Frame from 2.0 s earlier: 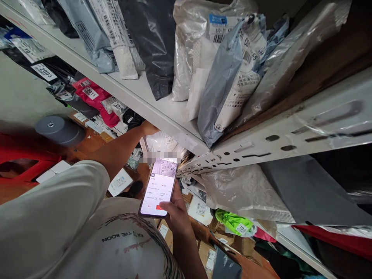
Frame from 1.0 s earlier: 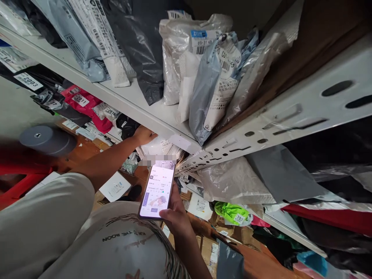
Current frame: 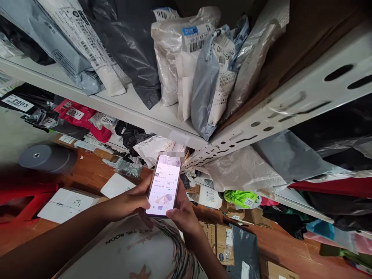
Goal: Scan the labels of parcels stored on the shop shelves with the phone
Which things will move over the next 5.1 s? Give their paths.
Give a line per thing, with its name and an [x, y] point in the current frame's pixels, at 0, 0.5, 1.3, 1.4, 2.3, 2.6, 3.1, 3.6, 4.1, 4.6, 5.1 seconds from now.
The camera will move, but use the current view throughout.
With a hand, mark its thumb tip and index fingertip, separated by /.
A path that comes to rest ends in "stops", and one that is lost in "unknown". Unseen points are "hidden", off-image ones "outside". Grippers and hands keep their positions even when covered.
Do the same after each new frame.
left hand: [151, 207]/[162, 171] [147, 209]/[159, 172] [154, 214]/[159, 174] [154, 214]/[160, 174] [154, 215]/[156, 174] [153, 215]/[155, 175] [153, 213]/[154, 174] [151, 212]/[155, 172] [155, 211]/[156, 171] [150, 210]/[157, 175] [151, 211]/[157, 174]
right hand: [166, 212]/[169, 177] [163, 209]/[170, 179] [161, 214]/[171, 181] [161, 215]/[171, 183] [160, 216]/[169, 181] [160, 215]/[169, 179] [159, 214]/[168, 179] [165, 199]/[168, 180] [163, 207]/[169, 178] [165, 199]/[168, 181] [167, 212]/[167, 183]

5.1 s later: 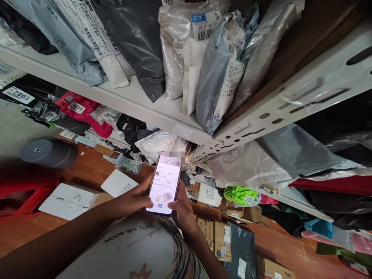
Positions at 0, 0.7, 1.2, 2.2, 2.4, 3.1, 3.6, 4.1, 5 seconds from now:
left hand: [153, 204]/[159, 170] [151, 206]/[157, 169] [157, 196]/[159, 170] [157, 196]/[161, 167] [156, 207]/[159, 168] [152, 205]/[160, 169] [149, 205]/[158, 170] [155, 190]/[160, 170] [149, 212]/[161, 174]
right hand: [169, 206]/[169, 177] [167, 194]/[169, 180] [164, 199]/[169, 178] [166, 199]/[169, 178] [165, 200]/[169, 177] [162, 194]/[168, 178] [164, 204]/[167, 180] [166, 195]/[169, 179] [166, 194]/[170, 176]

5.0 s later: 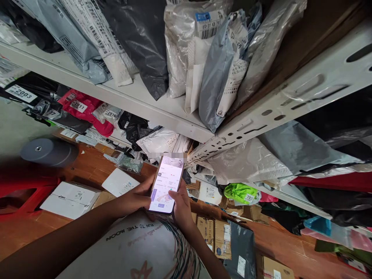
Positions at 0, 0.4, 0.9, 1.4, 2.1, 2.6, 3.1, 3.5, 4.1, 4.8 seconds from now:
left hand: [153, 208]/[163, 171] [154, 206]/[163, 170] [153, 206]/[164, 170] [163, 192]/[162, 169] [161, 197]/[162, 169] [160, 197]/[160, 169] [159, 198]/[158, 168] [160, 199]/[162, 171] stops
right hand: [168, 191]/[172, 174] [170, 190]/[172, 172] [172, 195]/[172, 176] [166, 195]/[172, 176] [171, 187]/[173, 173] [172, 196]/[172, 173] [172, 196]/[172, 177] [173, 184]/[172, 172] [176, 183]/[173, 174] [186, 172]/[172, 171]

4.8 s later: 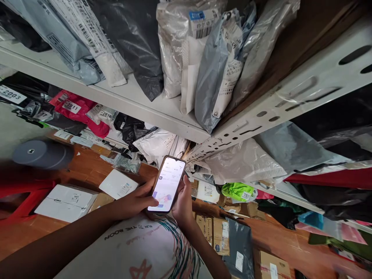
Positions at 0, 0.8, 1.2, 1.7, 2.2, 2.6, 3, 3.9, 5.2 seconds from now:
left hand: [159, 203]/[162, 173] [155, 198]/[161, 168] [156, 202]/[163, 168] [162, 184]/[161, 166] [159, 189]/[160, 168] [159, 191]/[163, 170] [156, 187]/[165, 169] [157, 187]/[164, 168] [154, 185]/[162, 167]
right hand: [183, 173]/[169, 172] [179, 180]/[171, 172] [175, 187]/[171, 170] [170, 198]/[170, 170] [173, 181]/[171, 173] [172, 178]/[171, 170] [171, 192]/[169, 170] [171, 186]/[169, 170] [162, 199]/[172, 166]

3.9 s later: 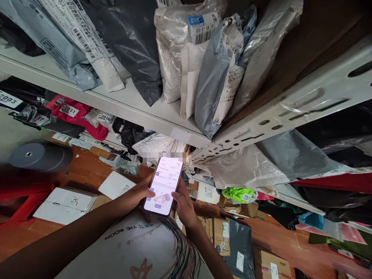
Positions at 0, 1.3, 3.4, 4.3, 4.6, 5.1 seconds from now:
smartphone: [163, 186] [163, 186] [184, 206] [186, 211] [179, 211] [182, 182]
white plastic parcel: [152, 146] [152, 146] [154, 146] [152, 148] [160, 154] [162, 152]
left hand: [157, 194]/[164, 172] [154, 192]/[162, 171] [180, 142]/[177, 134] [172, 150]/[172, 147] [163, 142]/[163, 146] [156, 142]/[158, 143]
right hand: [171, 192]/[169, 175] [162, 206]/[173, 171] [192, 211]/[191, 198] [196, 215]/[195, 203] [196, 208]/[183, 201] [201, 172]/[175, 176]

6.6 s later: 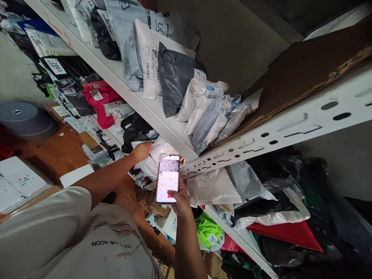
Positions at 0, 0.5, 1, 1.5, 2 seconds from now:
smartphone: [168, 180] [168, 180] [162, 183] [147, 193] [140, 202]
right hand: [166, 191]/[174, 168] [166, 192]/[172, 168] [163, 203]/[167, 173] [146, 215]/[152, 182] [136, 228]/[147, 188]

